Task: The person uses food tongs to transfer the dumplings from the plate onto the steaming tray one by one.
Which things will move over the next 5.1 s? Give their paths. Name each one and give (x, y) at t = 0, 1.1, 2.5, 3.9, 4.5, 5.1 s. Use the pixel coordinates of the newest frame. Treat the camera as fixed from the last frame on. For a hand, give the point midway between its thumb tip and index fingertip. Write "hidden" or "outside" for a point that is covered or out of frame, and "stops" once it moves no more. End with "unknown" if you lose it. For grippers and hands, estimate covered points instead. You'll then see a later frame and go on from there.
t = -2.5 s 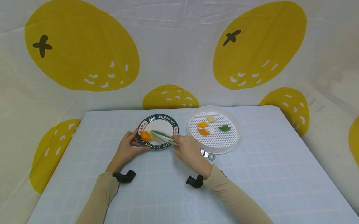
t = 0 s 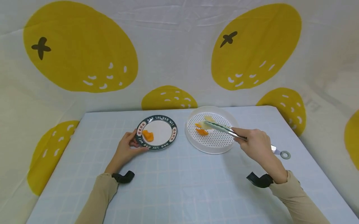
green-tipped metal food tongs: (234, 134) (249, 141) (191, 129) (167, 144) (169, 143) (163, 144)
white dumpling: (206, 126) (219, 134) stops
right hand: (235, 134) (247, 142) (189, 132) (165, 147) (166, 149) (159, 146)

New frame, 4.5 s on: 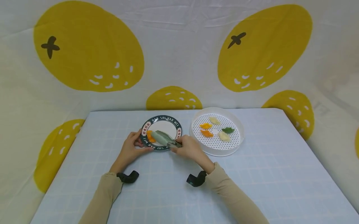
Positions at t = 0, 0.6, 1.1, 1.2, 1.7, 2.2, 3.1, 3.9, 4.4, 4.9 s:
green-tipped metal food tongs: (173, 144) (168, 145) (168, 144) (169, 143) (179, 139) (203, 133) (246, 142) (251, 139) (249, 141) (249, 137)
orange dumpling: (150, 136) (149, 135) (149, 136) (149, 135) (156, 131) (176, 124) (217, 135) (223, 134) (221, 137) (220, 138)
right hand: (171, 149) (164, 147) (167, 144) (167, 144) (176, 139) (200, 134) (243, 143) (247, 140) (245, 143) (246, 139)

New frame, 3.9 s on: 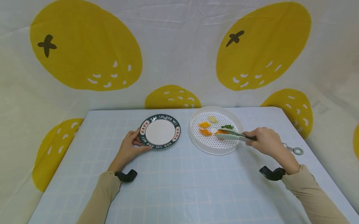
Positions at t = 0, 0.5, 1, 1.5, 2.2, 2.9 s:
green-tipped metal food tongs: (249, 138) (248, 140) (247, 136) (227, 133) (188, 149) (183, 161)
right hand: (246, 139) (243, 142) (244, 138) (223, 135) (184, 151) (179, 162)

